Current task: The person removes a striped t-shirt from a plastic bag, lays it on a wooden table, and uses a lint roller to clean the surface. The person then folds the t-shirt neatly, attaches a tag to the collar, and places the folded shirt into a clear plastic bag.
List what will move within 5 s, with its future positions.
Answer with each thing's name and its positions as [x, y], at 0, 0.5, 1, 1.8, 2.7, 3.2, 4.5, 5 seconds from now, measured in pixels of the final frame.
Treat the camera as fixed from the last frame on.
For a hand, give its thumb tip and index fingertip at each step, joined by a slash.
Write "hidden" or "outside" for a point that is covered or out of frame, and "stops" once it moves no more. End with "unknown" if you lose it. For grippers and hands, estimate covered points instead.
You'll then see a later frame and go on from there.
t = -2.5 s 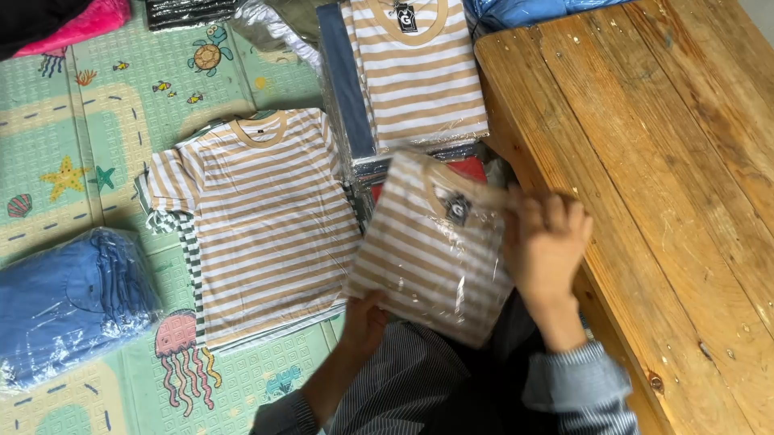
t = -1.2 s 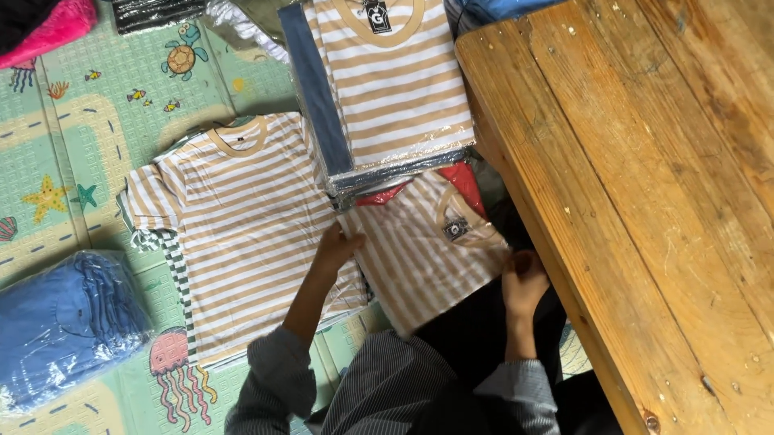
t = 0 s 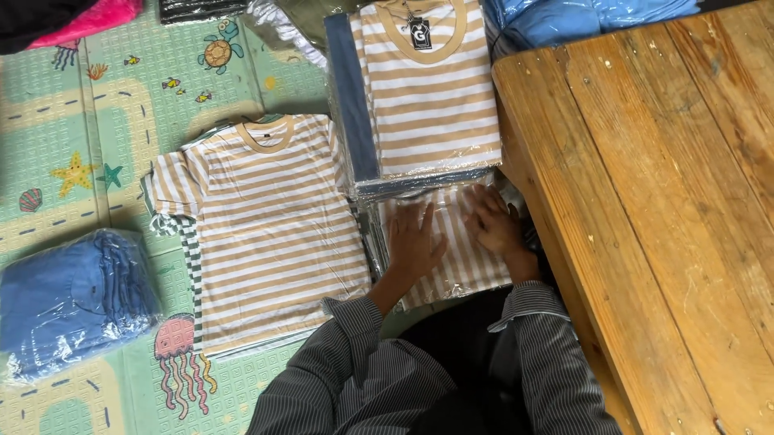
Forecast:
folded striped t-shirt in clear bag: [445, 248] [447, 251] [539, 308] stops
beige and white striped t-shirt: [276, 232] [276, 232] [276, 232] [278, 226] [441, 291] outside [768, 424] [768, 424]
left hand: [444, 239]/[432, 202] [443, 254]/[428, 212] [329, 276]/[303, 257] [333, 282]/[309, 263] [307, 134]/[292, 123] outside outside outside
right hand: [464, 220]/[463, 193] [464, 214]/[475, 188] [359, 280]/[362, 264] [358, 303]/[355, 295] outside outside outside outside

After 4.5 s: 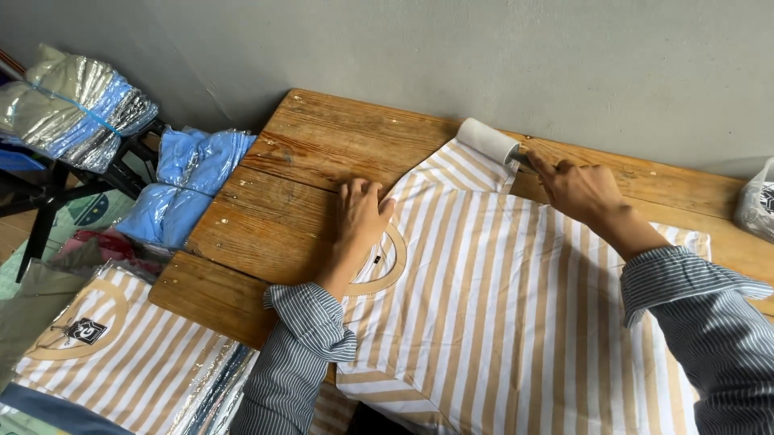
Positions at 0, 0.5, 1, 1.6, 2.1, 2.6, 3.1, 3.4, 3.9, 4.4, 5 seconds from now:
lint roller: [498, 145] [476, 186] [601, 185] [534, 241] [704, 213] [715, 251] [544, 318] [618, 286] [696, 282] [739, 298] [526, 242]
left hand: [392, 204]/[380, 188] [390, 200]/[382, 202] [405, 193]/[401, 171] [466, 203]/[457, 172] [457, 206]/[451, 176] [457, 206]/[451, 176] [449, 236]/[436, 197] [447, 236]/[433, 196] [446, 230]/[434, 191] [432, 213]/[434, 186] [400, 217]/[409, 187]
right hand: [544, 182]/[530, 157] [525, 239]/[507, 212] [635, 249]/[643, 221] [605, 315]/[580, 271] [726, 272]/[720, 239] [742, 322]/[742, 283] [616, 408]/[593, 357] [655, 378]/[656, 325] [717, 380]/[726, 333] outside/[768, 340] [578, 306]/[565, 269]

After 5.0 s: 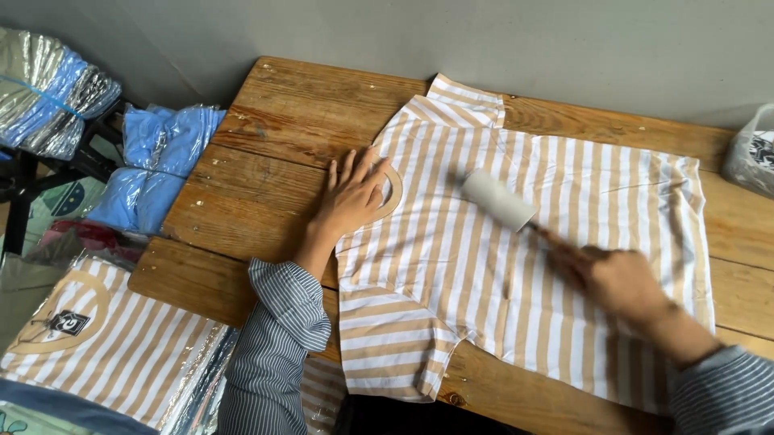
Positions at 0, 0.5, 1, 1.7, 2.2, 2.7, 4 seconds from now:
beige and white striped t-shirt: [514, 248] [514, 248] [514, 248] [512, 239] [509, 244] [522, 199] [522, 199]
lint roller: [509, 207] [447, 225] [449, 167] [527, 117] [591, 147] [556, 159] [402, 203]
left hand: [380, 188]/[388, 156] [383, 189]/[385, 154] [354, 163]/[349, 139] [371, 171]/[374, 141] [415, 117]/[395, 116] [416, 164]/[412, 128] [358, 169]/[374, 147]
right hand: [561, 269]/[548, 232] [518, 263]/[497, 233] [505, 208]/[490, 192] [563, 181]/[574, 159] [647, 179]/[646, 170] [609, 200]/[612, 185] [462, 262]/[433, 232]

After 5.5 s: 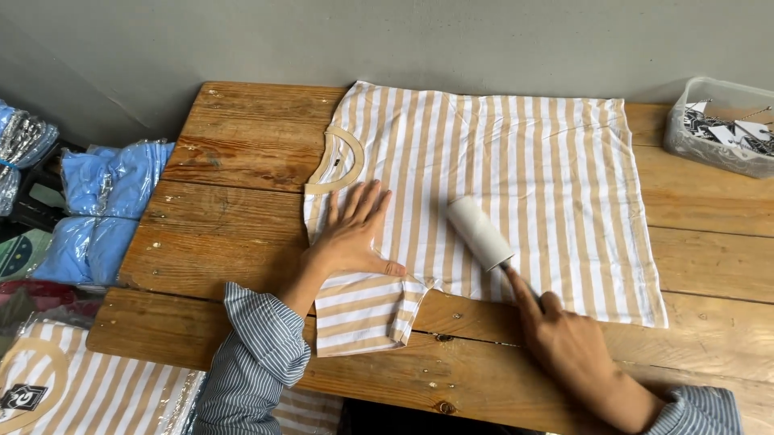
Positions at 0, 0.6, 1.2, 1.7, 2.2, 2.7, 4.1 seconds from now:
beige and white striped t-shirt: [478, 196] [478, 196] [478, 196] [478, 196] [483, 204] [507, 172] [507, 180]
lint roller: [486, 242] [521, 260] [605, 245] [617, 283] [612, 232] [516, 191] [581, 246]
left hand: [404, 275]/[387, 190] [403, 279]/[387, 192] [403, 281]/[386, 192] [402, 283]/[386, 192] [420, 250]/[398, 186] [389, 187]/[396, 162] [393, 292]/[415, 250]
right hand: [534, 313]/[516, 271] [561, 345]/[555, 298] [626, 327]/[623, 279] [634, 373]/[635, 323] [651, 311]/[658, 282] [576, 253]/[555, 219] [619, 290]/[627, 269]

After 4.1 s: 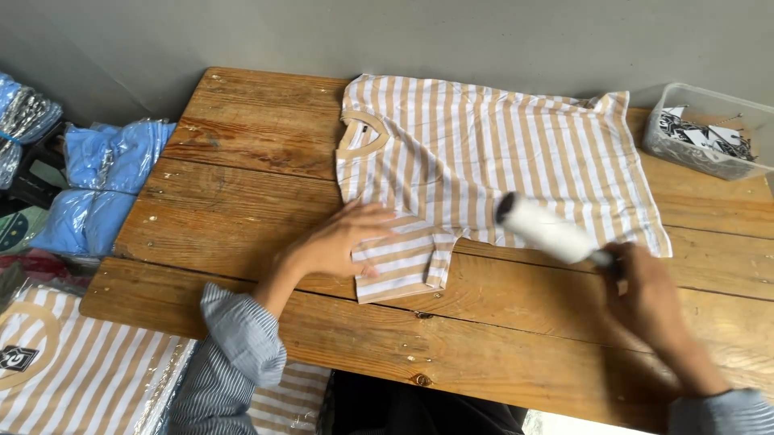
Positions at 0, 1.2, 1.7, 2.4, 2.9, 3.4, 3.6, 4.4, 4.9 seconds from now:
beige and white striped t-shirt: [490, 167] [526, 280] [491, 257] [477, 247] stops
lint roller: [559, 234] hidden [638, 112] [434, 148] [423, 96] [387, 193] [397, 173] [455, 207] [495, 186]
left hand: [378, 271]/[401, 231] [287, 125]/[278, 94] [429, 125]/[417, 94] [387, 204]/[371, 172] [377, 205]/[366, 179] [339, 172]/[332, 170] [339, 171]/[331, 170] [341, 172]/[347, 168] [333, 173]/[342, 159]
right hand: [592, 276]/[600, 257] outside [652, 172]/[661, 168] [483, 174]/[473, 157] [466, 112]/[458, 106] [450, 206]/[439, 202] [447, 195]/[442, 194] [511, 243]/[485, 213] [550, 238]/[535, 214]

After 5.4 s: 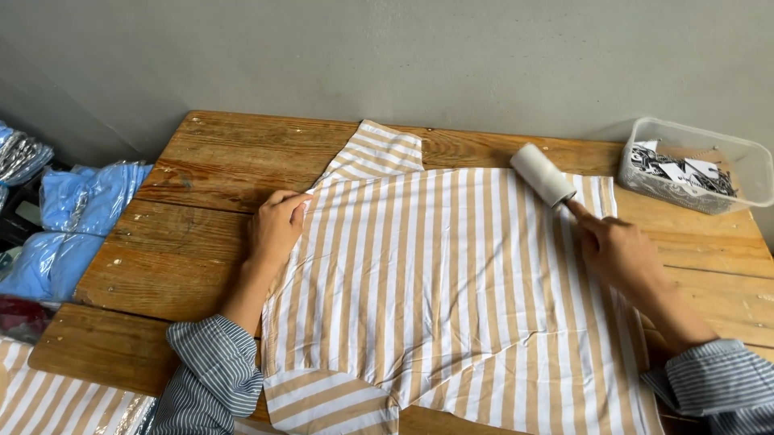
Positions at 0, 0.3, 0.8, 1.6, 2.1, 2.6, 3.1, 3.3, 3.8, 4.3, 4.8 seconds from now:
beige and white striped t-shirt: [447, 288] [447, 288] [447, 288] [441, 250] [445, 219] [445, 219] [445, 219] [445, 219] [444, 215] [447, 230] [487, 229]
lint roller: [549, 182] [514, 255] [601, 189] [506, 155] [476, 216] [548, 188] [542, 227] [590, 205] [526, 255] [605, 280] [552, 361]
left hand: [300, 206]/[309, 197] [296, 204]/[304, 196] [292, 203]/[299, 191] [316, 146]/[313, 143] [378, 219]/[363, 191] [371, 225]/[358, 190] [368, 226]/[355, 191] [368, 226]/[355, 191] [368, 225]/[355, 190] [547, 178]/[558, 156] [617, 134]/[609, 130]
right hand: [587, 232]/[572, 200] [581, 309]/[556, 276] [637, 240]/[629, 204] [573, 167]/[579, 152] [521, 273]/[523, 248] [582, 238]/[573, 215] [580, 286]/[574, 251] [622, 259]/[617, 231] [575, 324]/[562, 283] [626, 337]/[619, 334] [612, 392]/[595, 363]

